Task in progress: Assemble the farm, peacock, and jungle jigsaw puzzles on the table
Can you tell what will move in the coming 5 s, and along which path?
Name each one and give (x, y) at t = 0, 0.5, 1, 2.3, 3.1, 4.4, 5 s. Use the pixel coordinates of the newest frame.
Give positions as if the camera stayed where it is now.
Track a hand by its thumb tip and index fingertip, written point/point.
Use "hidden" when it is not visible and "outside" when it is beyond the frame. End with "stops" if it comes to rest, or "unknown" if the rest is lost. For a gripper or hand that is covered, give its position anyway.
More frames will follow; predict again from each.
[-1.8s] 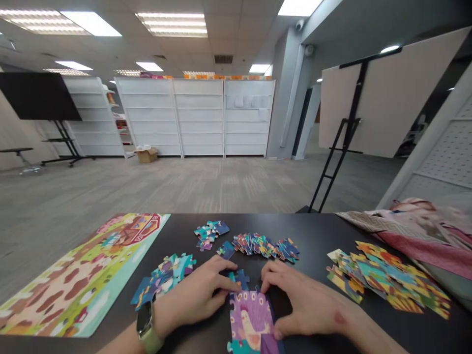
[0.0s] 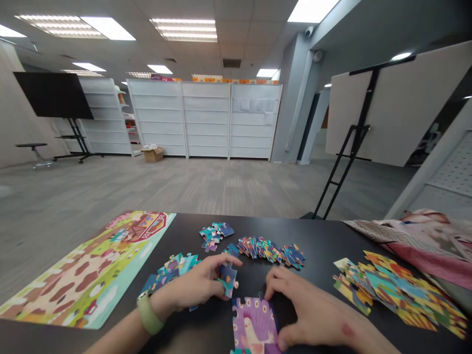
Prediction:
navy and teal puzzle piece: (228, 280) (227, 306) (227, 306) (224, 317) stops
blue puzzle piece with yellow streak: hidden hidden hidden (209, 272) (231, 280) (222, 288) (222, 288)
left hand: (226, 297)/(241, 268) (227, 294)/(233, 296) (226, 305)/(235, 296) (206, 288)/(216, 268) (224, 286)/(232, 283) (214, 261)/(220, 264) (183, 268)/(185, 253)
right hand: (280, 353)/(268, 304) (282, 349)/(271, 304) (281, 347)/(271, 303) (291, 335)/(274, 295) (288, 345)/(273, 301) (287, 344)/(273, 303) (291, 342)/(272, 304)

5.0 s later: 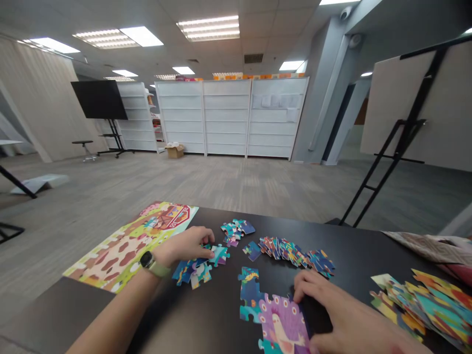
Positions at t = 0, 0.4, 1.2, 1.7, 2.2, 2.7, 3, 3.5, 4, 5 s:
dark blue edge puzzle piece: hidden (185, 278) (269, 288) (266, 291) stops
blue corner puzzle piece: hidden hidden hidden hidden (329, 264) (335, 267) (331, 266) (290, 295) (285, 296) (273, 269)
left hand: (206, 260)/(208, 246) (175, 284)/(181, 269) (270, 282)/(278, 282) (265, 299)/(271, 294) (266, 346)/(273, 305) (252, 262)/(255, 247) (248, 263)/(256, 246) (267, 314)/(282, 285) outside/(287, 306) (256, 327)/(265, 281)
right hand: (320, 353)/(298, 309) outside/(298, 310) outside/(294, 312) outside/(294, 313) (324, 273)/(313, 246) (326, 270)/(322, 257) (314, 263)/(310, 258) (290, 293)/(286, 292) (289, 297)/(278, 292) (283, 290)/(278, 293)

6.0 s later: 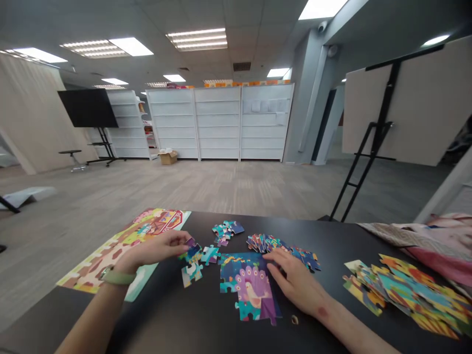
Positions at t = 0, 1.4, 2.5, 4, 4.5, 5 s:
purple puzzle piece: (190, 245) (263, 303) (270, 305) stops
teal frog and yellow leaves puzzle piece: hidden (194, 252) (266, 335) hidden hidden (283, 340)
teal and white puzzle piece: (192, 272) (192, 272) (192, 272) (192, 272) (192, 272) (208, 298)
left hand: (193, 253)/(192, 250) (195, 262)/(193, 248) (254, 345)/(261, 329) outside/(278, 343) outside/(278, 328) (215, 294)/(219, 271)
right hand: (269, 266)/(262, 264) (275, 325)/(269, 325) (284, 347)/(282, 343) unknown

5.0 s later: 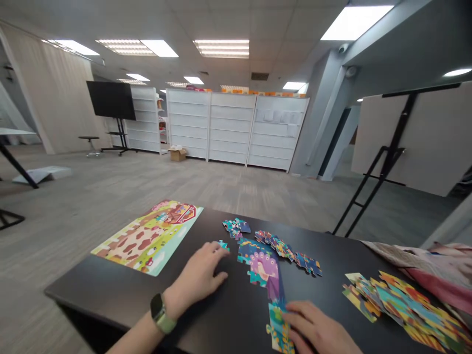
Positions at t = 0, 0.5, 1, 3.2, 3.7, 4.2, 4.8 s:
teal and white puzzle piece: (221, 284) (242, 315) (263, 328) (278, 338) stops
navy and orange puzzle piece: hidden hidden hidden (290, 260) (244, 266) (239, 256) (231, 262)
left hand: (227, 279)/(232, 261) (233, 327)/(250, 307) (257, 320)/(257, 325) (269, 347)/(274, 322) (243, 277)/(249, 263) (248, 268)/(245, 253) (232, 265)/(239, 259)

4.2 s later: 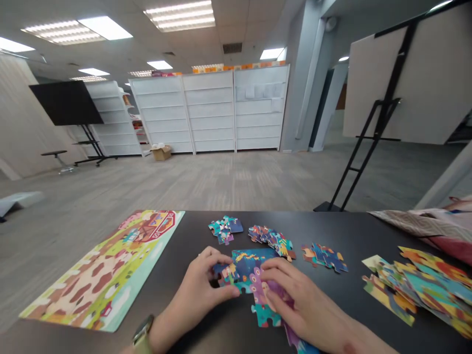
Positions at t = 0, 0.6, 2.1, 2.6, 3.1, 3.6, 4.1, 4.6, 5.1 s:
navy and orange puzzle piece: (226, 273) (219, 282) hidden hidden (222, 281) stops
turquoise puzzle piece: (206, 260) (206, 260) (227, 272) (252, 306) (272, 352) outside (274, 353) stops
teal puzzle piece with yellow plant: hidden hidden hidden hidden hidden hidden (288, 249) (296, 251) (287, 267)
left hand: (240, 289)/(235, 267) (220, 286)/(229, 276) (226, 269)/(216, 266) (259, 314)/(247, 290) (263, 343)/(263, 335) outside/(280, 352) outside unknown
right hand: (268, 289)/(256, 283) (274, 292)/(261, 292) (274, 282)/(264, 282) (285, 278)/(267, 272) (284, 282)/(268, 278) (283, 283)/(267, 281) (287, 274)/(269, 268) (299, 256)/(288, 238) (290, 272)/(284, 265)

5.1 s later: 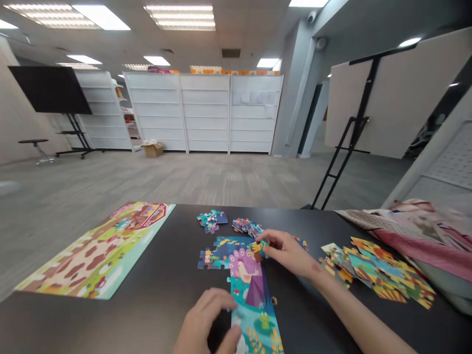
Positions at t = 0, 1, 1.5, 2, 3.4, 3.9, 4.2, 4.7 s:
teal puzzle piece with yellow plant: (260, 247) (205, 340) (170, 320) (141, 304) (146, 301) hidden hidden hidden
light blue patterned puzzle piece: hidden hidden (260, 233) (255, 237) (197, 227) (189, 224) stops
left hand: (235, 317)/(236, 306) outside/(216, 318) unknown
right hand: (261, 251)/(258, 246) (264, 244)/(255, 243) (264, 242)/(260, 231) (264, 251)/(254, 231) (271, 245)/(265, 229) (254, 237)/(248, 220) (262, 239)/(258, 226) (268, 240)/(264, 235)

